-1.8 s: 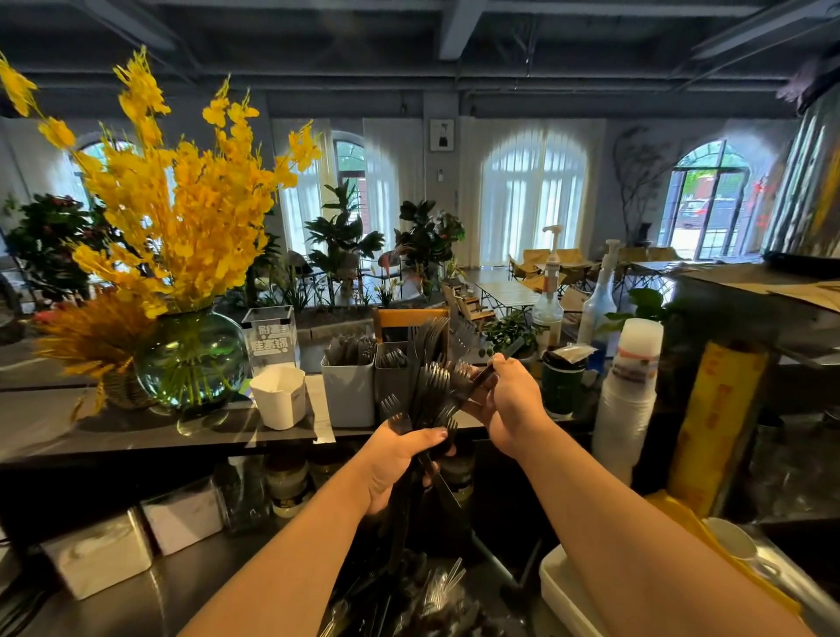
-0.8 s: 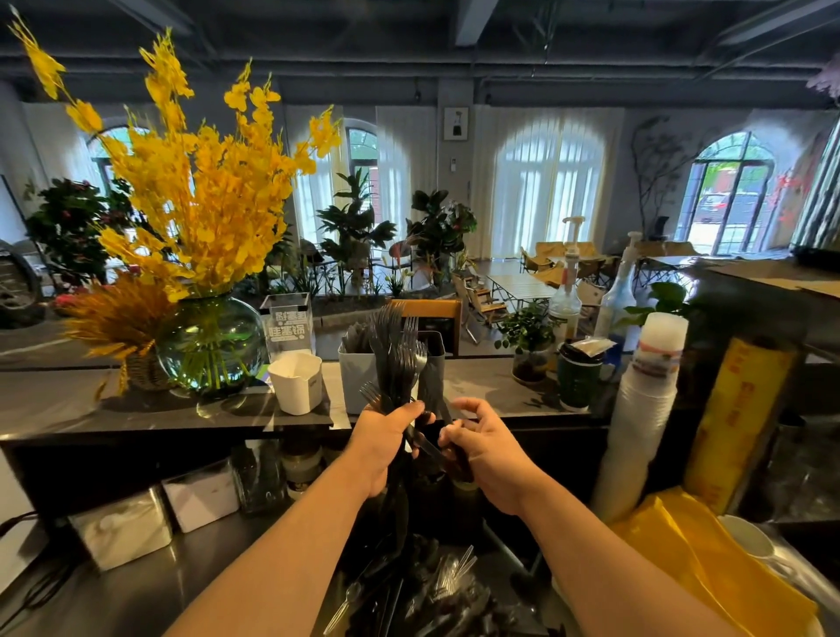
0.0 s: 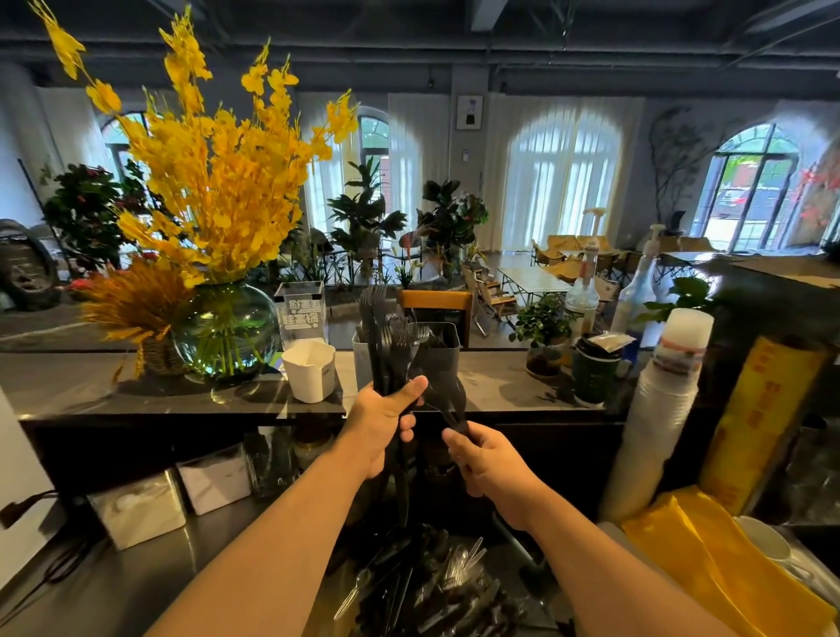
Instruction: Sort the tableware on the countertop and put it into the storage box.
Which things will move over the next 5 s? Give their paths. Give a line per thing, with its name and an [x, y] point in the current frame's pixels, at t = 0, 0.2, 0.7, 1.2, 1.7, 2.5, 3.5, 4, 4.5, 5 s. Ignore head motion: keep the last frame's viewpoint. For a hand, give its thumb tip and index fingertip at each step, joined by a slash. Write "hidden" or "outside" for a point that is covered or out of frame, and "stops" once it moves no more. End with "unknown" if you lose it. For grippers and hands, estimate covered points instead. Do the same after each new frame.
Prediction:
bunch of black plastic forks: [390, 368] [390, 364] [370, 356] [321, 361] [293, 370] [300, 364] [370, 383] [409, 387] stops
few black plastic knives: [449, 405] [444, 409] [446, 427] [454, 424] [438, 306] [375, 301] hidden hidden hidden hidden
left hand: [426, 377]/[417, 389] [419, 373]/[415, 382] [399, 353]/[401, 362] [348, 348]/[355, 363] [318, 363]/[324, 378] [320, 368]/[328, 379] [394, 395]/[401, 410] [429, 408]/[437, 414] [433, 396]/[446, 407] [426, 394]/[439, 400]
right hand: [442, 427]/[440, 441] [438, 429]/[436, 448] [412, 467]/[424, 470] [427, 453]/[437, 460] [423, 331]/[430, 343] [364, 315]/[386, 313] [380, 369]/[388, 399] [468, 360]/[460, 367] [429, 354]/[426, 378] [515, 345]/[498, 348]

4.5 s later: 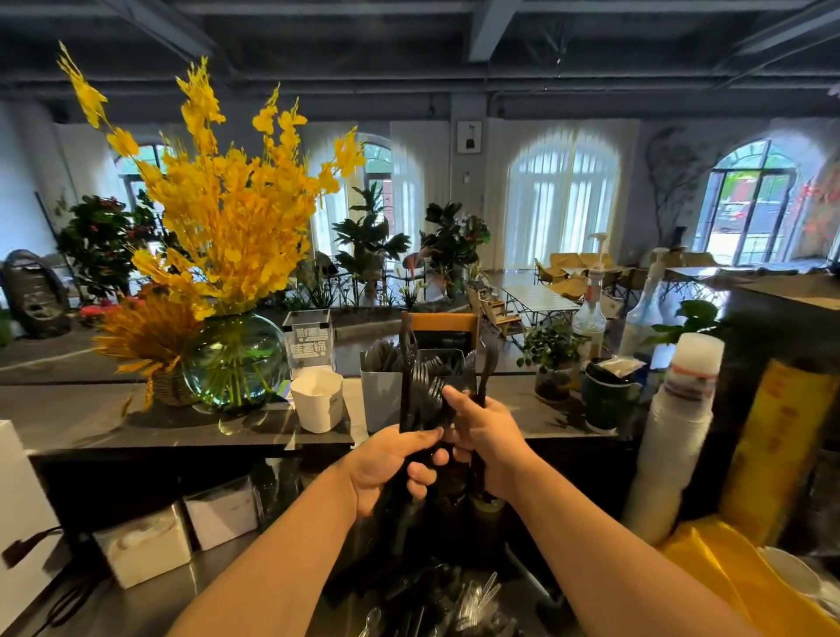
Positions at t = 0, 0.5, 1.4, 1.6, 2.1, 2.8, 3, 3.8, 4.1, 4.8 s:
bunch of black plastic forks: [424, 414] [420, 413] [383, 412] [417, 410] [426, 417] [438, 412] [440, 414] [447, 412] [445, 413] [476, 426]
left hand: [445, 431]/[458, 441] [437, 427]/[449, 432] [409, 413]/[420, 415] [424, 400]/[439, 427] [430, 427]/[443, 431] [432, 424]/[445, 426] [443, 436]/[449, 442] [454, 436]/[460, 442] [457, 443]/[467, 459] [438, 486]/[455, 485]
right hand: [439, 387]/[436, 411] [524, 374]/[507, 377] [447, 430]/[441, 425] [434, 406]/[437, 419] [447, 401]/[451, 412] [440, 406]/[440, 422] [430, 415]/[438, 432] [435, 405]/[437, 424] [433, 418]/[432, 432] [468, 397]/[456, 403]

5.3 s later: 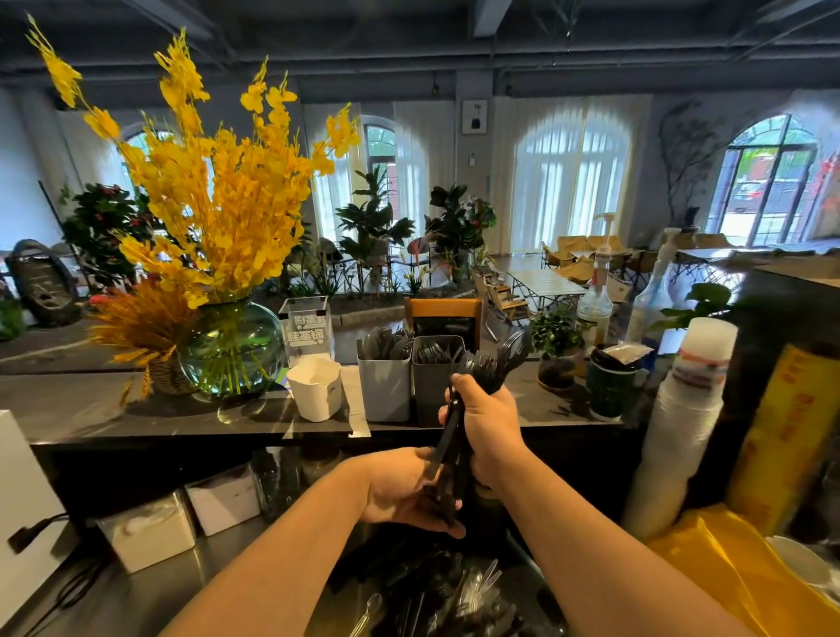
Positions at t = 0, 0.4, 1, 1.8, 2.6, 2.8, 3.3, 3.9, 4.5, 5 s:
bunch of black plastic forks: [466, 414] [484, 411] [444, 407] [452, 383] [432, 363] [429, 336] [459, 275] [438, 308] [432, 352] [431, 358]
left hand: [454, 492]/[467, 477] [469, 484]/[479, 463] [464, 502]/[472, 494] [437, 394]/[466, 401] [468, 375]/[462, 375] [458, 350]/[460, 346] [457, 280]/[444, 276] [453, 309]/[439, 286] [448, 309]/[442, 314] [437, 314]/[438, 312]
right hand: [451, 379]/[453, 383] [486, 359]/[478, 375] [408, 421]/[415, 417] [421, 395]/[424, 396] [422, 399]/[413, 385] [413, 363]/[406, 353] [440, 291]/[440, 308] [429, 332]/[432, 332] [424, 330]/[446, 297] [424, 333]/[433, 326]

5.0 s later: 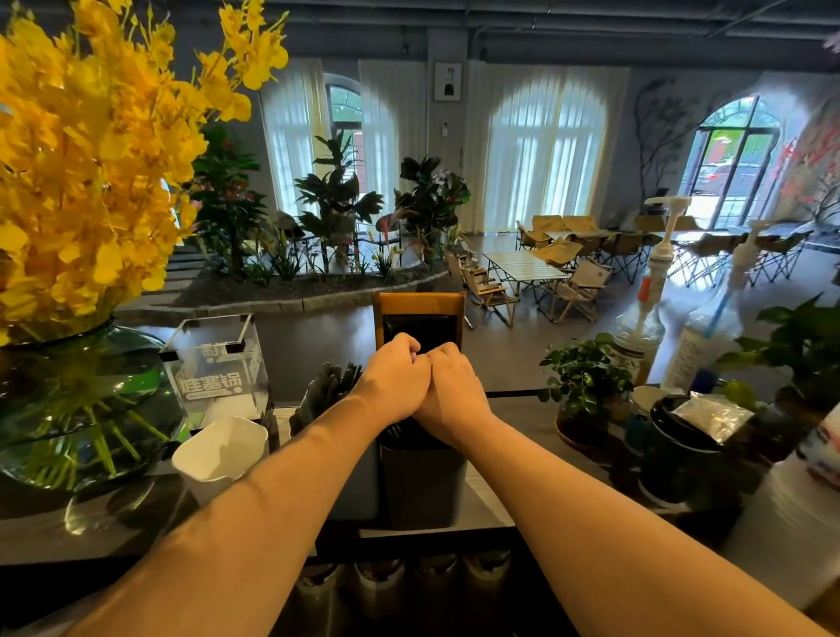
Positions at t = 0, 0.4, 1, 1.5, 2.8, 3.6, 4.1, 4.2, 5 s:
left hand: [421, 352]/[422, 345] [417, 342]/[422, 348] [419, 395]/[410, 393] [411, 628]/[397, 601] outside outside outside outside outside
right hand: [401, 383]/[413, 367] [403, 368]/[414, 373] [419, 404]/[437, 387] outside outside outside outside outside outside

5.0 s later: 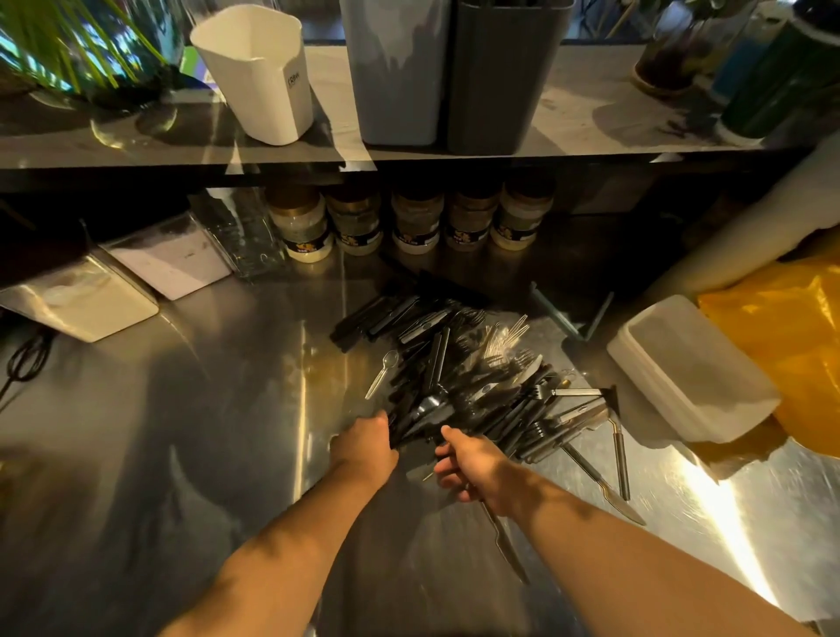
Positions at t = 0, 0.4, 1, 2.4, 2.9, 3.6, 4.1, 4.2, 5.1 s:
bunch of black plastic knives and forks: [407, 423] [409, 407] [381, 351] hidden hidden [774, 22] outside outside [667, 44]
left hand: [389, 447]/[381, 428] [380, 422]/[376, 407] [380, 385]/[379, 365] [668, 32]/[646, 56] outside [688, 158]/[663, 169] [718, 163]/[698, 168] [702, 169]/[687, 171] [591, 179]/[567, 169]
right hand: [448, 426]/[437, 455] [450, 430]/[439, 458] [449, 393]/[430, 396] [650, 243]/[549, 254] [684, 196]/[575, 190] [698, 122]/[579, 137] outside outside outside

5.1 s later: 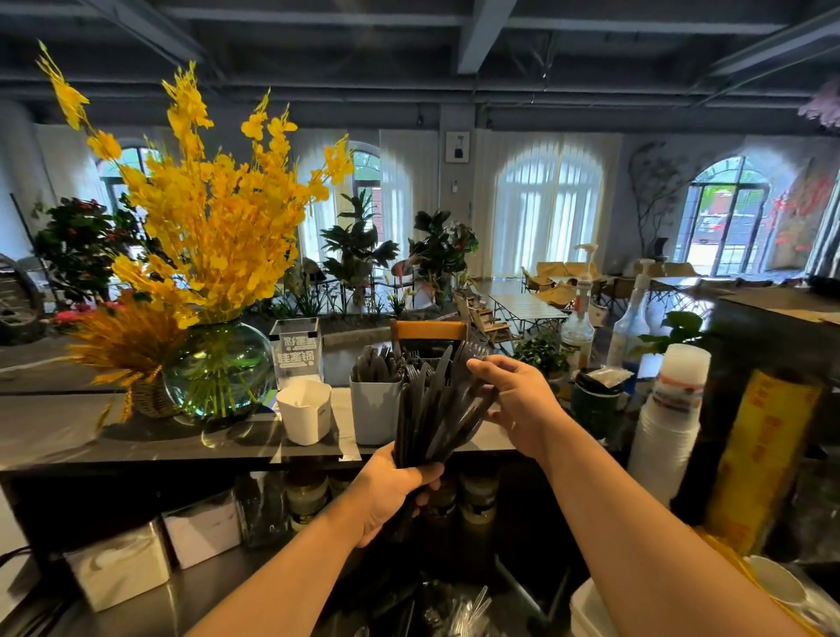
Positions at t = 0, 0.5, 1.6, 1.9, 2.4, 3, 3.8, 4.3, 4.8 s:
bunch of black plastic knives and forks: [428, 427] [401, 419] [379, 411] [375, 405] [380, 396] [380, 387] [349, 408] [342, 409] [341, 404]
black plastic fork: [466, 381] [474, 364] [447, 396] [462, 398] [456, 335] hidden hidden hidden hidden
black plastic utensil: hidden hidden hidden hidden hidden hidden [427, 361] [403, 369] [464, 306]
left hand: [440, 466]/[435, 461] [414, 455]/[409, 457] [398, 429]/[399, 433] [395, 423]/[395, 434] [400, 411]/[397, 423] [402, 401]/[410, 415] [371, 428]/[383, 436] [364, 435]/[377, 441] [367, 426]/[376, 428]
right hand: [466, 364]/[468, 367] [519, 335]/[508, 332] [426, 389]/[426, 394] [473, 346]/[464, 353] [469, 290]/[464, 307] [428, 323]/[430, 334] [411, 363]/[405, 369] [383, 372]/[380, 379] [463, 312]/[463, 317]

